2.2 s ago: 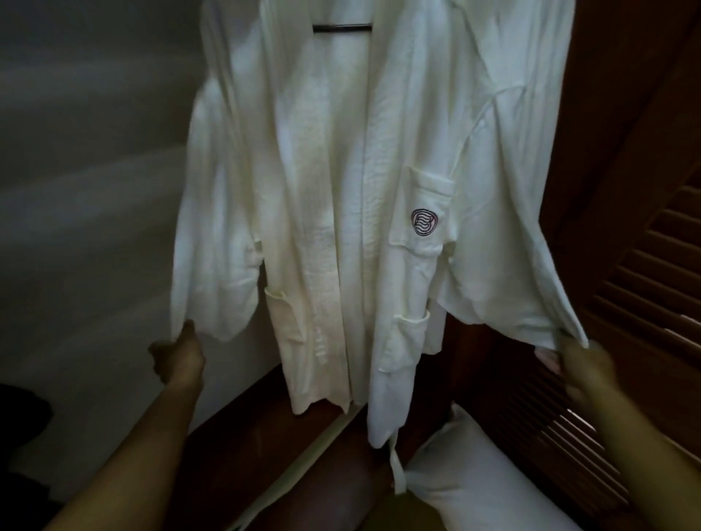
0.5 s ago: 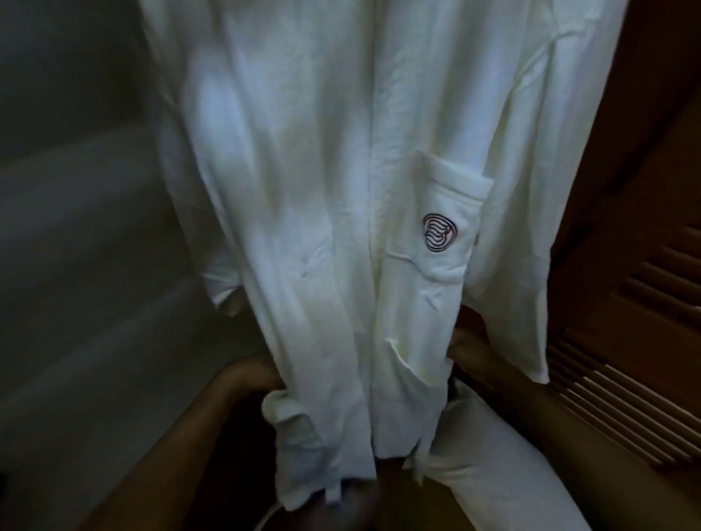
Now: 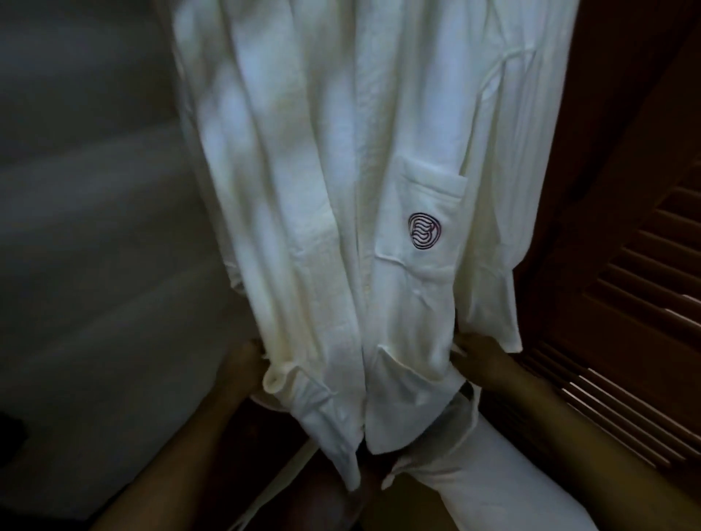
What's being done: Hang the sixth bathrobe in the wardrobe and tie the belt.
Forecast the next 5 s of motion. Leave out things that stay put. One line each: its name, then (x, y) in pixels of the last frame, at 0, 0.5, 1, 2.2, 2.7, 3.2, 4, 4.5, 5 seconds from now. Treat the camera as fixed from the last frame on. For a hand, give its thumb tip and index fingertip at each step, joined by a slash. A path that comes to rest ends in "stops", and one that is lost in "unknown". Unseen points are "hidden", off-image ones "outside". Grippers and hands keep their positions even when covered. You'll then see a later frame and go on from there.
white bathrobe with chest logo: (356, 219) (363, 213) (346, 216) (345, 218) (335, 211) (333, 206) (335, 210) (332, 216) (327, 214)
white bathrobe belt: (466, 378) (475, 368) (438, 321) (403, 380) (333, 387) (327, 363) (334, 369) (333, 330) (315, 346)
left hand: (282, 350)/(271, 354) (213, 429)/(207, 419) (263, 334)/(275, 335) (322, 452)/(330, 442) (345, 418)/(343, 417) (312, 352)/(325, 365) (321, 393)/(333, 371) (269, 378)/(275, 365) (280, 353)/(292, 373)
right hand: (448, 349)/(447, 340) (491, 389)/(499, 398) (459, 338)/(470, 340) (398, 397)/(401, 372) (356, 372)/(357, 355) (308, 405)/(323, 376) (337, 385)/(333, 382) (377, 334)/(370, 344) (312, 440)/(303, 424)

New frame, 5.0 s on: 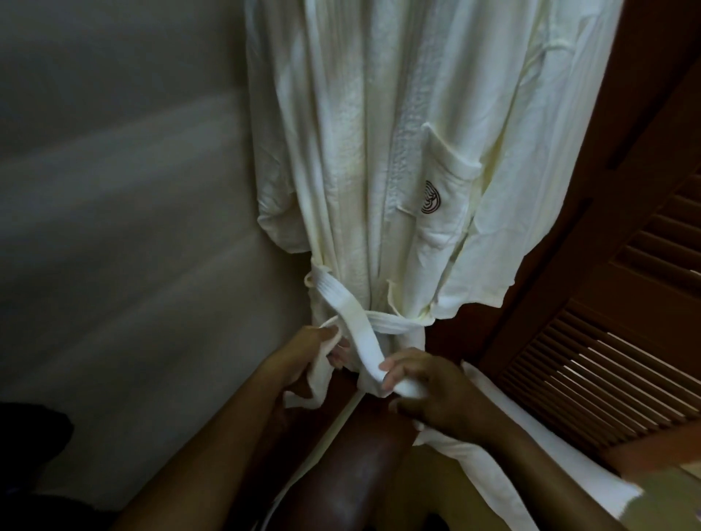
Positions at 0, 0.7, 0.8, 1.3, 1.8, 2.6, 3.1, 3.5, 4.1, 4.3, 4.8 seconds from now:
white bathrobe belt: (359, 323) (373, 318) (365, 317) (373, 315) (362, 317) (368, 323) (387, 317) (376, 316) (382, 300) (388, 304) (396, 318)
left hand: (333, 330)/(346, 349) (354, 327)/(356, 338) (349, 330)/(353, 342) (364, 325)/(366, 327) (329, 364)/(330, 359) (358, 227)/(353, 223) (368, 298)/(389, 265) (372, 357)/(362, 355) (346, 316)/(352, 322) (364, 297)/(382, 300) (365, 310)/(380, 292)
right hand: (392, 407)/(383, 392) (415, 358)/(413, 362) (405, 370)/(409, 378) (396, 336)/(401, 318) (378, 324)/(382, 319) (393, 341)/(373, 347) (384, 344)/(391, 343) (395, 336)/(394, 335) (395, 337)/(411, 302) (396, 337)/(403, 311) (403, 344)/(403, 333)

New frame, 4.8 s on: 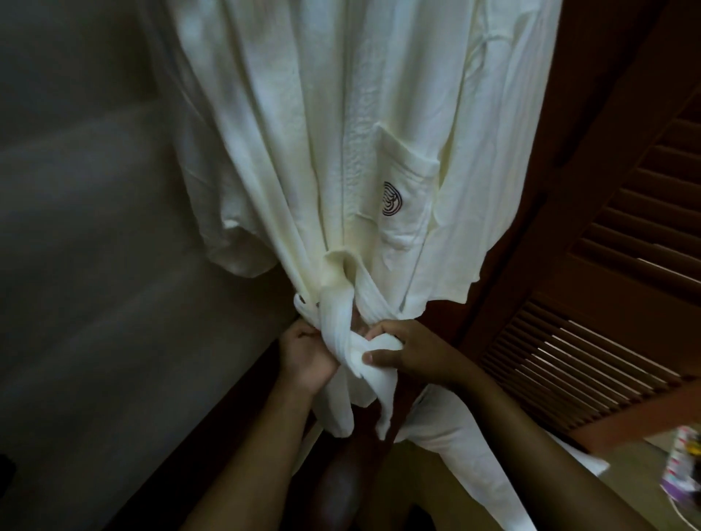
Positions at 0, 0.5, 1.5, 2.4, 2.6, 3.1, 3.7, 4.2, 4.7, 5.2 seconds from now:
white bathrobe with chest logo: (345, 186) (346, 186) (341, 190) (337, 185) (337, 183) (335, 184) (340, 192) (329, 168) (352, 154) (347, 146)
white bathrobe belt: (345, 334) (356, 326) (347, 325) (337, 285) (320, 304) (320, 289) stops
left hand: (324, 321)/(340, 300) (347, 335)/(351, 327) (341, 333)/(342, 317) (244, 300)/(242, 304) (274, 305)/(262, 297) (292, 244)/(281, 242) (295, 224)/(272, 218) (295, 42)/(285, 56) outside outside
right hand: (363, 355)/(363, 342) (389, 343)/(388, 331) (374, 328)/(380, 317) (407, 275)/(408, 284) (354, 360)/(352, 353) (379, 250)/(382, 248) (398, 238)/(411, 232) outside outside outside

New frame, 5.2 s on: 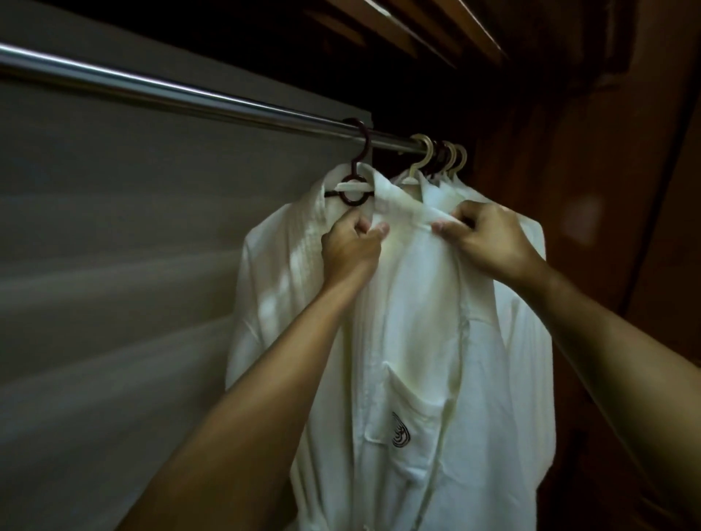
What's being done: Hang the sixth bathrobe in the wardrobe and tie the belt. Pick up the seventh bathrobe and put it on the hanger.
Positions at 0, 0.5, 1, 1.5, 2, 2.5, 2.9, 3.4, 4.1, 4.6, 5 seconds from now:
white bathrobe with chest logo: (370, 394) (360, 400) (381, 381) (381, 385) (373, 384) (379, 384) (379, 392) (379, 392) hidden hidden hidden
dark brown hanger: (354, 191) (355, 189) (392, 191) (389, 190) (395, 191) (395, 191) (395, 191) (395, 191) hidden hidden hidden
left hand: (384, 223)/(370, 240) (309, 215)/(301, 205) (354, 205)/(342, 198) (296, 251)/(296, 258) (300, 297)/(290, 293) (274, 340)/(266, 340) (308, 473)/(312, 473) outside unknown
right hand: (435, 218)/(443, 232) (387, 195)/(385, 171) (413, 188)/(408, 186) (465, 215)/(466, 221) (470, 231)/(472, 231) (527, 382)/(546, 378) (560, 515)/(565, 485) outside unknown

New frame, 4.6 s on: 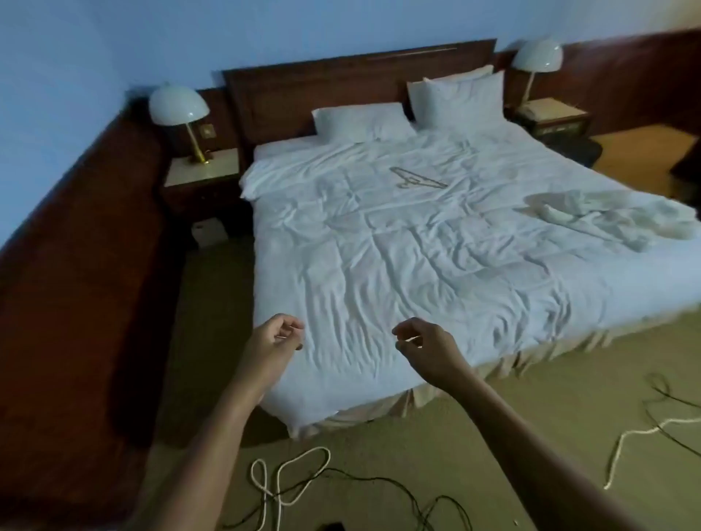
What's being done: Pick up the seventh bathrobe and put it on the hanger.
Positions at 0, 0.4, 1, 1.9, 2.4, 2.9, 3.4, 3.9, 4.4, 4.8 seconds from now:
white bathrobe with chest logo: (616, 217) (616, 217) (616, 217) (616, 217) (616, 217) (619, 211) (631, 177) (586, 128) (554, 139) (574, 143)
left hand: (302, 334)/(305, 332) (418, 269)/(423, 269) (555, 227)/(562, 226) (621, 179)/(626, 178) (634, 174)/(636, 173) (616, 184)/(619, 182) (599, 164)/(603, 172) (600, 87)/(607, 88) (499, 103)/(502, 105) (574, 118)/(551, 102)
right hand: (400, 340)/(394, 333) (499, 320)/(496, 312) (661, 270)/(660, 262) outside (675, 191)/(672, 189) (644, 197)/(635, 194) (630, 174)/(618, 164) (607, 129)/(600, 137) (584, 65)/(580, 79) (586, 47)/(583, 52)

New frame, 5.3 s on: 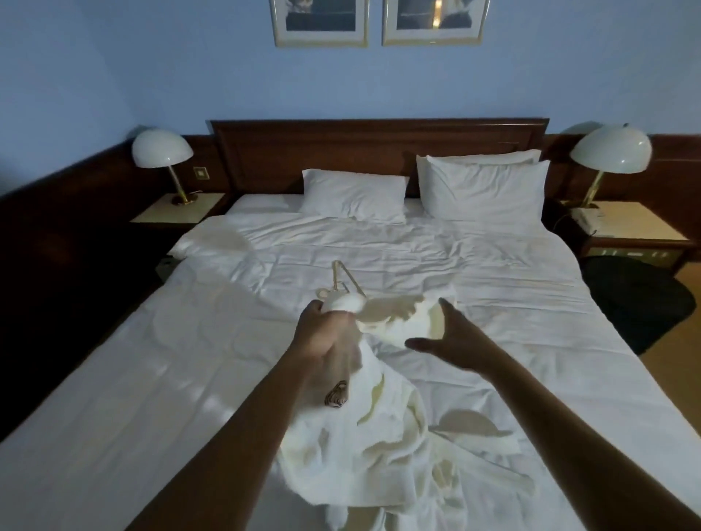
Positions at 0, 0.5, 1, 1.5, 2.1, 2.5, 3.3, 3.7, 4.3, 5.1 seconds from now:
white bathrobe with chest logo: (372, 416) (383, 395) (345, 318) (235, 321) (250, 365) (283, 360) (289, 348) (295, 394) (315, 399) (327, 410)
left hand: (353, 315)/(344, 314) (340, 355)/(342, 330) (282, 239)/(293, 221) (212, 192)/(235, 192) (258, 237)/(255, 250) (259, 281)/(250, 277) (246, 215)/(265, 233) (248, 309)/(249, 309) (280, 351)/(283, 351) (297, 336)/(295, 343)
right hand: (407, 343)/(437, 300) (386, 308)/(384, 320) unknown

